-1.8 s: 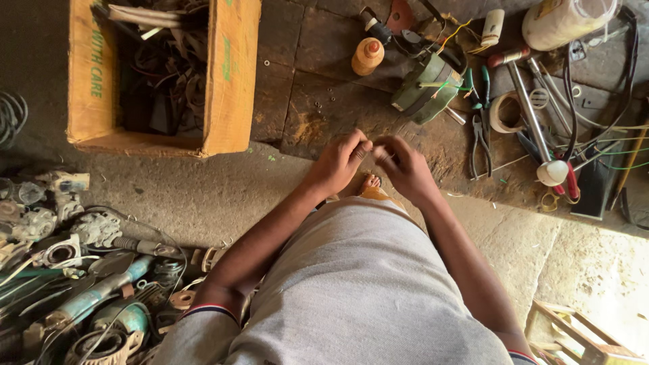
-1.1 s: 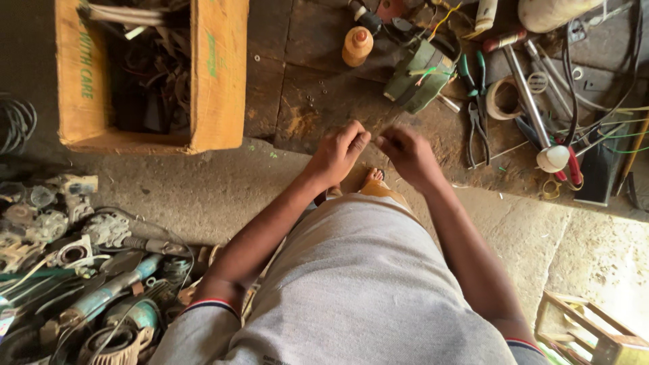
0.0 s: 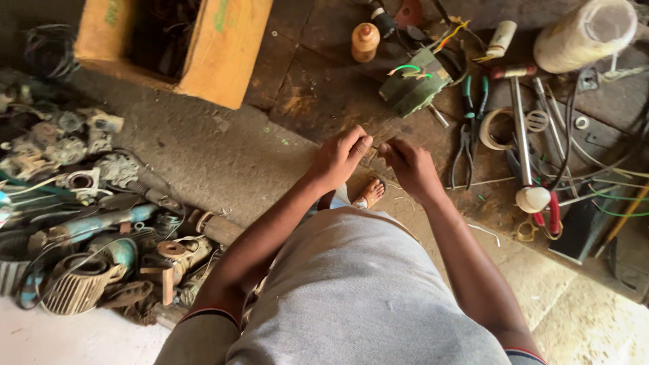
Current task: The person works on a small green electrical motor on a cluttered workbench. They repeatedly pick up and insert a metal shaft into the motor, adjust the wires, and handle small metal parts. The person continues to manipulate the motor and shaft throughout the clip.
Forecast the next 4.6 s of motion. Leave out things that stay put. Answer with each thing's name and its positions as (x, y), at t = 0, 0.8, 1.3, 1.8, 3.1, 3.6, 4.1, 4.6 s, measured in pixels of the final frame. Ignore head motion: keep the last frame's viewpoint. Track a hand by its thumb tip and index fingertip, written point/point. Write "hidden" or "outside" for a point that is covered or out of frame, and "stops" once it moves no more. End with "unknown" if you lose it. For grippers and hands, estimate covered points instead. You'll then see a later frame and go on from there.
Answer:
green electric motor: (415, 83) (415, 83) (415, 83) (415, 83) (434, 91) (443, 89) (441, 93) (444, 109)
long thin metal bolt: (375, 148) (363, 140) (351, 133) (342, 115) (479, 140) (465, 144) (452, 145) hidden
left hand: (369, 141)/(363, 142) (354, 133)/(349, 136) (341, 123)/(339, 134) (335, 112)/(335, 106) (423, 128)/(412, 69) (418, 131)/(408, 79) (433, 127)/(405, 81) (433, 133)/(413, 91)
right hand: (382, 150)/(387, 154) (367, 142)/(368, 136) (359, 138)/(364, 131) (352, 108)/(347, 105) (492, 152)/(503, 147) (470, 149)/(478, 145) (463, 146)/(470, 143) (470, 161)/(457, 154)

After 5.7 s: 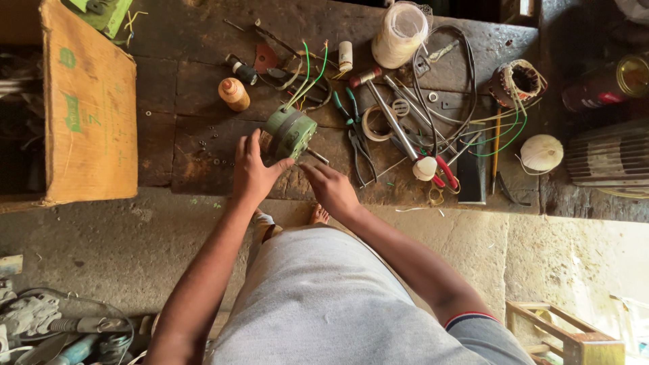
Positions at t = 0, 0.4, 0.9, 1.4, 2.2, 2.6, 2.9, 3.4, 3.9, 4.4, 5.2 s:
green electric motor: (290, 133) (291, 134) (292, 133) (294, 133) (295, 134) (294, 135) (296, 139) (297, 133) (296, 130) (307, 130) (293, 136)
left hand: (293, 162)/(257, 130) (293, 161)/(257, 128) (294, 161)/(258, 127) (296, 160)/(260, 129) (296, 162)/(261, 127) (299, 165)/(261, 132) (300, 162)/(261, 131) (298, 162)/(264, 132) (297, 159)/(264, 130) (301, 158)/(274, 128) (291, 155)/(258, 132)
right hand: (310, 181)/(303, 166) (309, 177)/(303, 165) (306, 170)/(298, 172) (306, 175)/(296, 164) (306, 177)/(301, 162) (313, 174)/(305, 166) (313, 179)/(305, 165) (302, 173)/(304, 170) (311, 182)/(311, 181) (316, 171)/(323, 180) (309, 163)/(311, 166)

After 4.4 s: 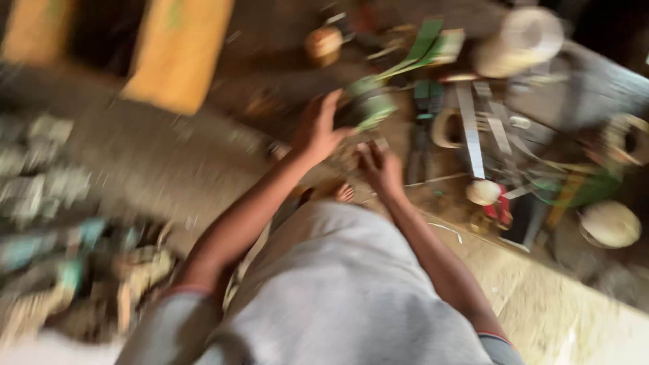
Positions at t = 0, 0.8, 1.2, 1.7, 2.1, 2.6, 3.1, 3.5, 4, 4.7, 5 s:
green electric motor: (368, 103) (353, 104) (344, 101) (328, 90) (329, 97) (324, 83) (316, 88) (321, 70) (333, 62) (308, 95) (310, 93)
left hand: (351, 129)/(337, 90) (344, 123)/(320, 88) (349, 130)/(315, 80) (322, 101)/(303, 72) (302, 108)/(295, 72) (230, 87)/(233, 81) (253, 69)/(247, 65) (314, 111)/(320, 118) (360, 85)/(314, 23) (330, 127)/(299, 71) (329, 131)/(299, 73)
right hand: (360, 148)/(362, 159) (359, 137)/(359, 141) (379, 142)/(379, 139) (366, 142)/(378, 125) (326, 127)/(350, 72) (319, 114)/(344, 70) (314, 117)/(336, 74) (314, 123)/(314, 108) (355, 120)/(358, 118) (339, 123)/(341, 121) (340, 128)/(341, 126)

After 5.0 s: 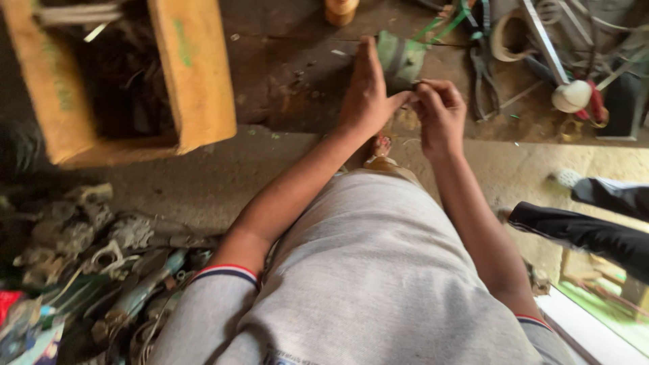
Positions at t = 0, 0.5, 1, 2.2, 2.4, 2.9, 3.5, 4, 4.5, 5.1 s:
left hand: (412, 95)/(367, 40) (321, 48)/(317, 41) (347, 64)/(337, 59) (408, 96)/(373, 29) (406, 96)/(373, 29) (410, 97)/(376, 32) (411, 100)/(378, 34) (409, 98)/(378, 34) (411, 99)/(378, 33) (295, 65)/(297, 64)
right hand: (426, 88)/(427, 85) (411, 90)/(428, 69) (418, 84)/(430, 62) (420, 78)/(422, 66) (426, 75)/(426, 82) (433, 93)/(430, 80) (439, 85)/(436, 74) (433, 88)/(432, 76) (435, 77)/(440, 54) (413, 81)/(423, 58)

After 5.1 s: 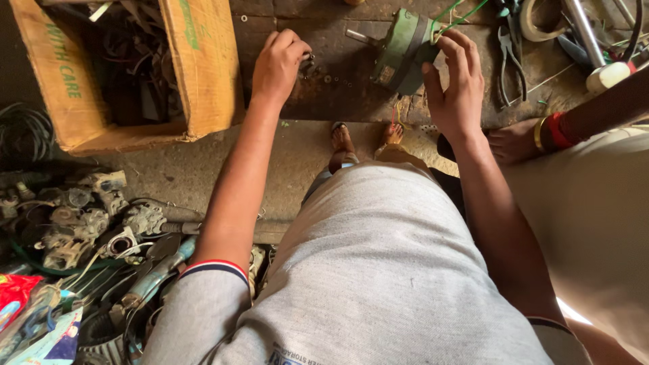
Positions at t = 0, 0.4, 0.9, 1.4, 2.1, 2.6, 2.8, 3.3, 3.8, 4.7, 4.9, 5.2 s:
green electric motor: (408, 53) (408, 51) (425, 39) (425, 39) (444, 26) (425, 47) (421, 53) (417, 72) (413, 72) (411, 77) (415, 74) (415, 72)
left hand: (302, 52)/(304, 51) (314, 50)/(315, 45) (393, 79)/(390, 71) (444, 70)/(451, 72) (420, 27)/(415, 28) (396, 6)/outside (386, 22)/(383, 31) (392, 32)/(387, 38) (393, 33)/(387, 37) (394, 35)/(390, 38) stops
right hand: (429, 65)/(439, 38) (428, 66)/(437, 39) (437, 79)/(443, 69) (469, 58)/(472, 61) (463, 66)/(463, 64) (447, 59)/(448, 56) (447, 58)/(447, 56) (446, 62)/(445, 58) (437, 68)/(438, 64) (436, 71)/(438, 65) (447, 66)/(445, 56) (465, 32)/(467, 15)

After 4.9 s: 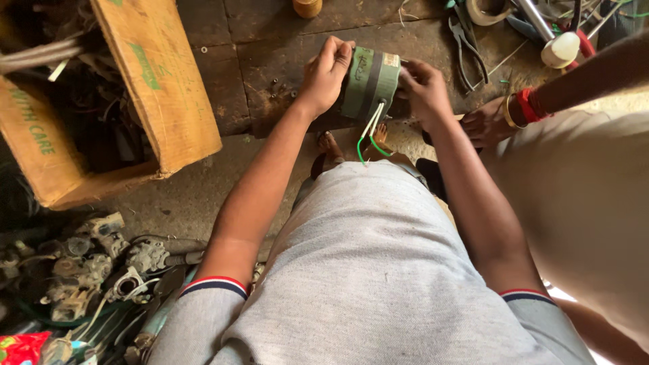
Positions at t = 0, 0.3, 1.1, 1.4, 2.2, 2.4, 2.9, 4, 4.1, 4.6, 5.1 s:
green electric motor: (370, 84) (370, 82) (370, 85) (373, 86) (375, 87) (371, 90) (373, 93) (374, 88) (374, 87) (370, 90) (352, 84)
left hand: (348, 48)/(346, 52) (349, 51)/(345, 56) (358, 52)/(351, 44) (359, 52)/(357, 52) (362, 58)/(359, 52) (358, 59)/(356, 53) (357, 63)/(356, 56) (357, 59)/(356, 53) (357, 59)/(356, 53) (341, 61)/(335, 53) (273, 99)/(268, 94)
right hand: (405, 69)/(402, 60) (409, 37)/(407, 23) (428, 41)/(433, 36) (402, 77)/(403, 70) (403, 58)/(405, 78) (419, 60)/(409, 66) (407, 83)/(405, 69) (402, 64)/(401, 65) (401, 59)/(394, 71) (413, 47)/(410, 53) (370, 66)/(362, 53)

